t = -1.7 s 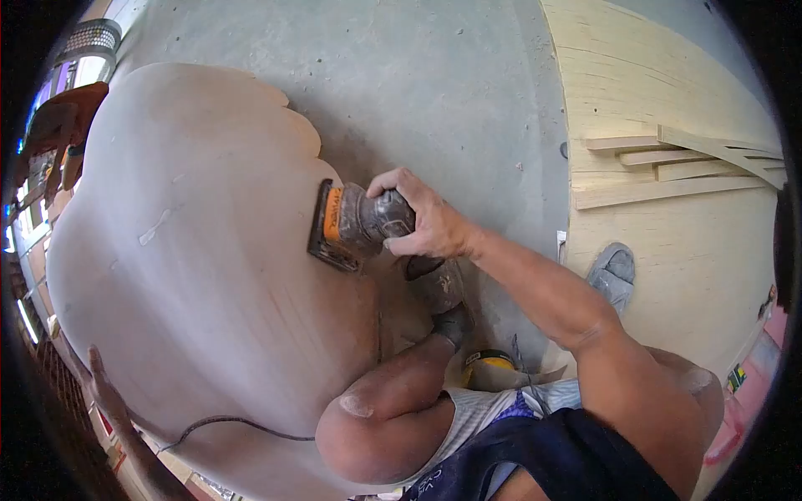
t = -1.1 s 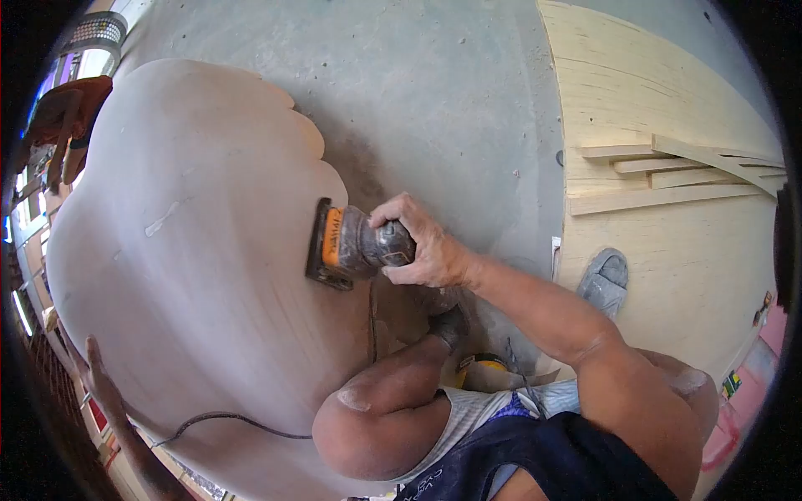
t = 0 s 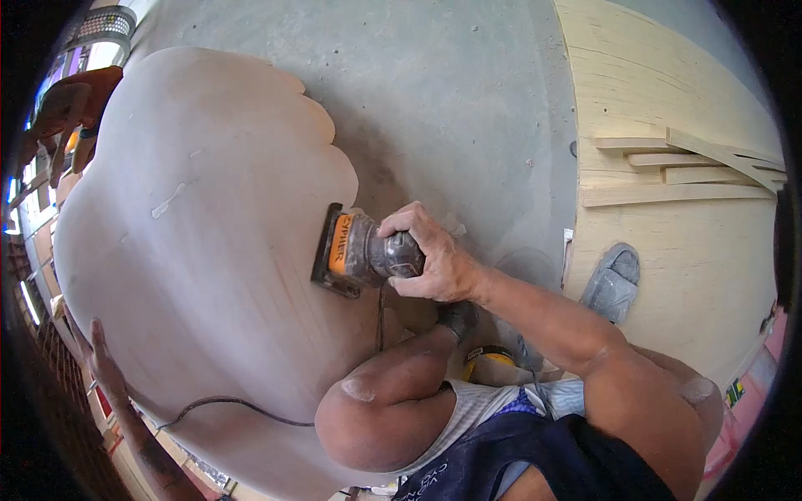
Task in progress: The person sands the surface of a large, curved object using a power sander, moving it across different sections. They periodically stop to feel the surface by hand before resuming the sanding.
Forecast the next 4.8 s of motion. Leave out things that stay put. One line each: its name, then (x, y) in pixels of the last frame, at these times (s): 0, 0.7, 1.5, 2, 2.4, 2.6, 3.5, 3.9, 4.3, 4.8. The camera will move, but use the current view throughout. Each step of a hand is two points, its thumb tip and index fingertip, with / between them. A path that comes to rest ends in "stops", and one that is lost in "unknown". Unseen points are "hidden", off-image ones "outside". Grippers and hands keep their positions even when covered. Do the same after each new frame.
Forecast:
orange and grey corded palm sander: (363, 252) (352, 266) (380, 175) (383, 176) (383, 176) (374, 164) (377, 175) (369, 177) (380, 190) (373, 177)
right hand: (398, 278)/(384, 231) (388, 292)/(373, 244) (402, 188)/(394, 144) (406, 187)/(395, 145) (407, 186)/(394, 145) (400, 176)/(388, 134) (404, 190)/(390, 147) (401, 194)/(386, 149) (408, 207)/(395, 165) (402, 195)/(384, 151)

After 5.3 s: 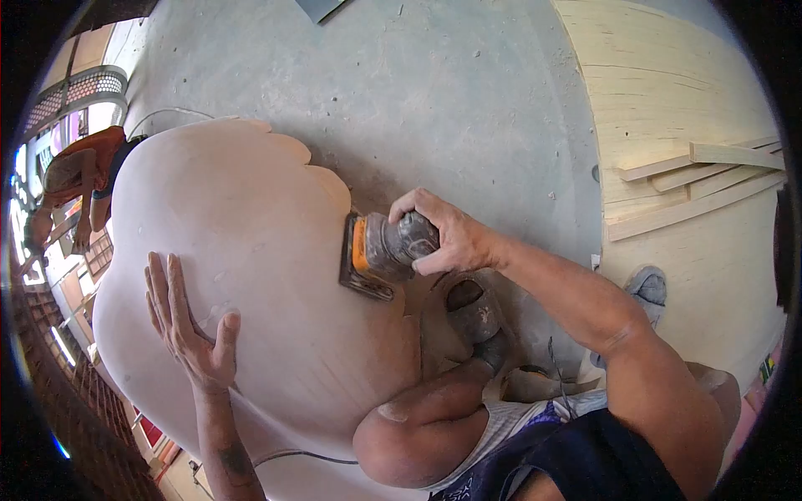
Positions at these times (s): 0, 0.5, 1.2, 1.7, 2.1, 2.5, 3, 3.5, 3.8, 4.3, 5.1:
orange and grey corded palm sander: (385, 248) (373, 247) (350, 226) (309, 193) (352, 250) (340, 265) (354, 226) (346, 198) (341, 187) (382, 219) (385, 222)
right hand: (417, 263)/(392, 219) (410, 262)/(383, 219) (389, 234)/(357, 190) (321, 199)/(315, 145) (378, 268)/(360, 217) (376, 288)/(352, 241) (369, 235)/(368, 183) (368, 207)/(355, 160) (359, 195)/(347, 149) (397, 227)/(393, 184) (403, 231)/(394, 188)

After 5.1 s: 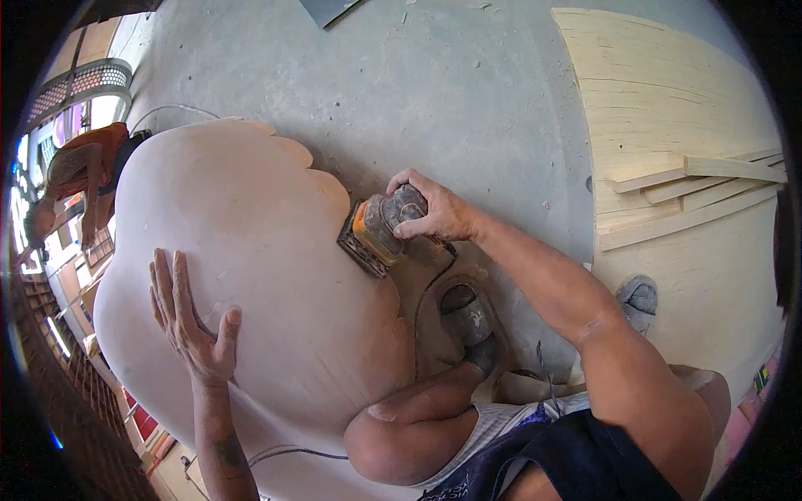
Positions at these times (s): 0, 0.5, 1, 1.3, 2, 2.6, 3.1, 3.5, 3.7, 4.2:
orange and grey corded palm sander: (382, 227) (379, 235) (379, 226) (390, 250) (372, 244) (399, 240) (380, 235) (401, 242) (402, 227) (408, 277)
right hand: (399, 235)/(392, 194) (396, 245)/(389, 201) (399, 235)/(390, 195) (411, 262)/(402, 219) (396, 256)/(386, 211) (413, 246)/(407, 207) (401, 246)/(395, 204) (415, 244)/(413, 210) (413, 216)/(407, 196) (423, 284)/(424, 249)

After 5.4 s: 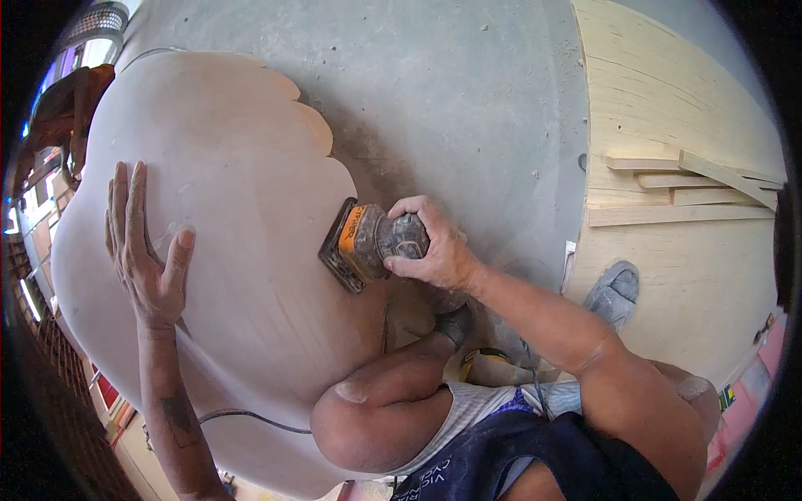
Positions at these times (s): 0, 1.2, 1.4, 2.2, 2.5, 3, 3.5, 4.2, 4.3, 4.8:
orange and grey corded palm sander: (372, 242) (344, 199) (371, 271) (351, 288) (347, 273) (343, 244) (356, 319) (368, 321) (355, 334) (353, 343)
right hand: (393, 259)/(395, 213) (370, 220)/(365, 164) (391, 300)/(391, 256) (378, 310)/(373, 265) (374, 296)/(370, 242) (366, 263)/(374, 202) (381, 338)/(379, 299) (386, 340)/(398, 291) (375, 352)/(382, 302) (374, 361)/(382, 317)

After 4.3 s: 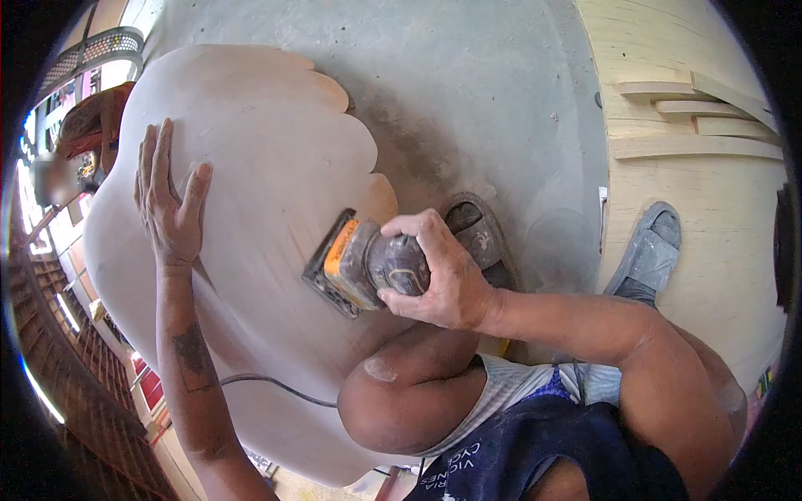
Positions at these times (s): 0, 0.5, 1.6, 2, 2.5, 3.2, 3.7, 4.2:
orange and grey corded palm sander: (365, 264) (364, 276) (337, 188) (387, 295) (397, 215) (366, 185) (425, 249) (414, 274)
right hand: (389, 288)/(392, 224) (390, 300)/(393, 243) (355, 194)/(367, 136) (406, 319)/(408, 271) (408, 225)/(426, 176) (376, 199)/(392, 143) (449, 265)/(447, 225) (444, 290)/(433, 256)

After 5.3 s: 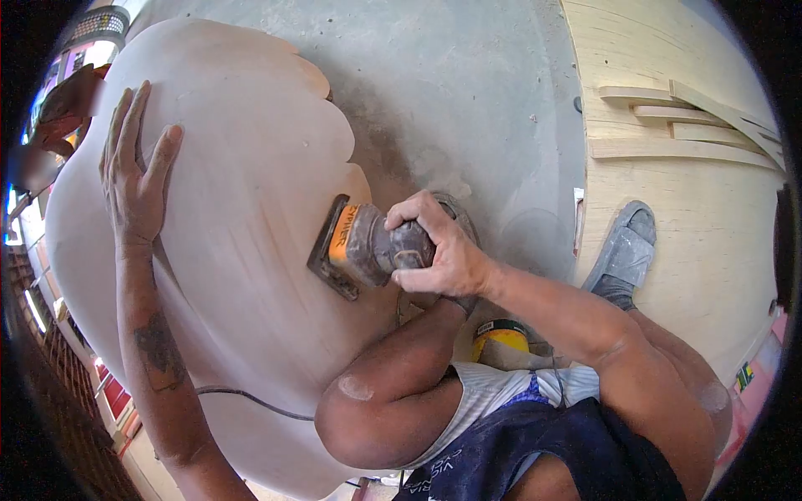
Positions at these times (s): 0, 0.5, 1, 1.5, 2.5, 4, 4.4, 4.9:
orange and grey corded palm sander: (368, 245) (360, 227) (246, 239) (198, 286) (224, 429) (80, 400) (77, 365) (82, 375)
left hand: (175, 128)/(145, 85) (175, 128)/(144, 86) (151, 122)/(128, 94) (78, 209)/(84, 175) (304, 430)/(270, 412) (307, 437)/(281, 423) (304, 443)/(277, 423) (306, 439)/(285, 417)
right hand: (404, 276)/(393, 228) (392, 254)/(384, 200) (311, 277)/(243, 226) (258, 312)/(168, 284) (248, 434)/(195, 420) unknown

